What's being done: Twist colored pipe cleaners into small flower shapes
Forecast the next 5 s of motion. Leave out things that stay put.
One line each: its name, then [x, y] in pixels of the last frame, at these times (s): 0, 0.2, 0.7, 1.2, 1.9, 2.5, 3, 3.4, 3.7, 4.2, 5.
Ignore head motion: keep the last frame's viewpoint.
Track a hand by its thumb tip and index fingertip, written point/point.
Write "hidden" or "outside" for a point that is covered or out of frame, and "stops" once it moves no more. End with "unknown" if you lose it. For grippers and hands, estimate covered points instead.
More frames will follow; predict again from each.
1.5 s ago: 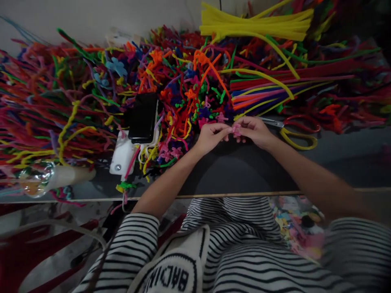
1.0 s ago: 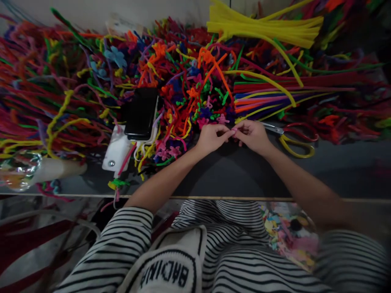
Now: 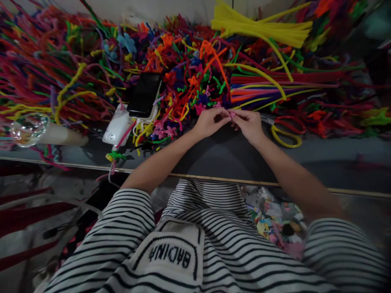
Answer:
left hand: [234, 119]/[230, 119] [231, 119]/[231, 119] [232, 117]/[230, 118] [231, 115]/[227, 120] [228, 117]/[227, 119] [227, 115]/[227, 116] [232, 110]/[229, 115] [232, 113]/[231, 112] [230, 115]/[228, 115] [232, 111]/[228, 117] [232, 111]/[227, 117]
right hand: [228, 114]/[226, 113] [229, 113]/[227, 110] [230, 112]/[227, 112] [225, 113]/[232, 116] [228, 115]/[231, 113] [229, 111]/[231, 110] [232, 110]/[232, 107] [231, 109]/[232, 113] [230, 111]/[228, 110] [229, 112]/[231, 106] [231, 111]/[226, 113]

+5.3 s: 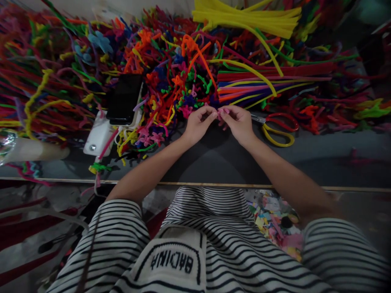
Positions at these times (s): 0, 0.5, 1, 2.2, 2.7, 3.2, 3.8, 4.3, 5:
small pink pipe cleaner flower: [221, 113] [221, 114] [219, 115] [219, 114] [221, 117] [216, 113] [218, 120] [218, 119] [220, 123]
left hand: [218, 113]/[217, 115] [218, 116]/[216, 116] [218, 112]/[215, 118] [217, 112]/[215, 120] [221, 116]/[218, 115] [219, 115]/[217, 117] [222, 118]/[220, 125] [222, 116]/[221, 122] [223, 122]/[220, 129]
right hand: [219, 111]/[216, 112] [218, 115]/[214, 117] [215, 115]/[215, 116] [217, 114]/[214, 119] [224, 107]/[219, 122] [218, 115]/[218, 114] [215, 116]/[218, 118] [221, 112]/[220, 116] [218, 121]/[220, 119]

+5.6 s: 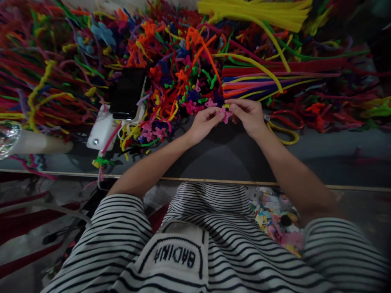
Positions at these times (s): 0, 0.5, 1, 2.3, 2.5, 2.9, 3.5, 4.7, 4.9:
small pink pipe cleaner flower: [225, 115] [229, 123] [223, 111] [202, 110] [199, 110] stops
yellow pipe cleaner: [255, 63] [255, 63] [255, 63] [255, 63] [244, 67] [251, 63] [239, 89] [262, 130] [261, 121]
left hand: [227, 113]/[225, 118] [232, 120]/[227, 128] [220, 106]/[219, 104] [213, 117]/[221, 119] [221, 128]/[228, 130] [219, 123]/[224, 123] [220, 116]/[218, 94] [225, 110]/[217, 123] [224, 108]/[217, 115]
right hand: [230, 106]/[223, 105] [224, 115]/[225, 119] [226, 108]/[225, 109] [266, 89]/[266, 69] [268, 91]/[262, 81] [284, 77]/[273, 77] [296, 73]/[285, 96] [224, 119]/[217, 113] [230, 116]/[222, 115]

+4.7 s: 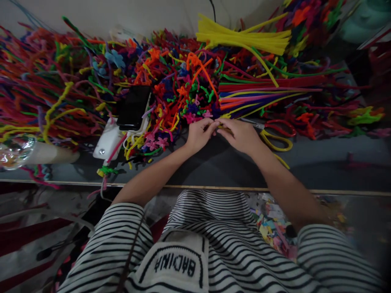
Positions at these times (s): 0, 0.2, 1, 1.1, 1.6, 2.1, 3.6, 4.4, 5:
yellow pipe cleaner: [254, 138] [254, 131] [253, 122] [253, 123] [249, 133] [264, 122] [258, 137] [247, 131] [250, 133]
left hand: [221, 121]/[215, 132] [220, 119]/[215, 125] [227, 130]/[225, 132] [226, 130]/[225, 133] [215, 118]/[216, 114] [217, 110]/[219, 122] [219, 121]/[224, 115] [219, 126]/[226, 121] [221, 132]/[226, 127]
right hand: [221, 128]/[214, 123] [226, 126]/[219, 125] [234, 114]/[228, 115] [231, 117]/[225, 118] [222, 124]/[217, 124] [232, 115]/[227, 115] [220, 120]/[222, 126] [219, 130]/[220, 134] [224, 134]/[223, 139]

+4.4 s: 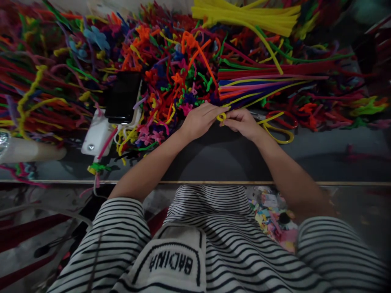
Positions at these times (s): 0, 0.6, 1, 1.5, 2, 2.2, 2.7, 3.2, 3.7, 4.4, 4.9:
left hand: [219, 118]/[226, 113] [221, 124]/[226, 119] [220, 123]/[220, 123] [221, 130]/[223, 128] [225, 127]/[232, 118] [225, 126]/[228, 120] [224, 128]/[228, 120] [216, 120]/[225, 117] [216, 122]/[221, 119] [222, 130]/[224, 127] [227, 132]/[224, 129]
right hand: [220, 122]/[220, 126] [224, 126]/[223, 132] [224, 130]/[223, 135] [226, 132]/[225, 136] [226, 126]/[225, 129] [223, 126]/[224, 130] [223, 127]/[224, 130] [219, 127]/[220, 131] [222, 128]/[222, 133] [227, 131]/[230, 136] [228, 132]/[226, 138]

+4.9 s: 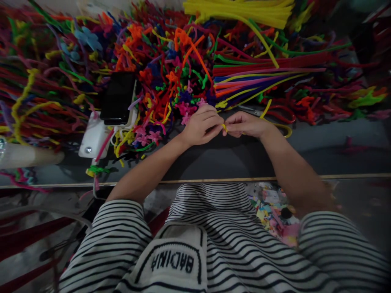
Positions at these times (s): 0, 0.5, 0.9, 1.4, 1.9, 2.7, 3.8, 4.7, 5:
yellow pipe cleaner: [254, 121] [258, 121] [256, 120] [256, 122] [258, 120] [252, 130] [251, 129] [249, 120] [248, 113]
left hand: [224, 129]/[221, 127] [218, 114]/[212, 123] [222, 122]/[224, 115] [214, 122]/[213, 128] [218, 124]/[218, 123] [220, 103]/[214, 116] [217, 103]/[216, 112] [209, 98]/[215, 111] [213, 102]/[211, 113]
right hand: [224, 129]/[223, 135] [218, 126]/[222, 132] [222, 123]/[223, 128] [220, 126]/[223, 133] [221, 128]/[220, 130] [213, 115]/[213, 123] [211, 106]/[217, 119] [223, 114]/[214, 110] [228, 108]/[219, 101]

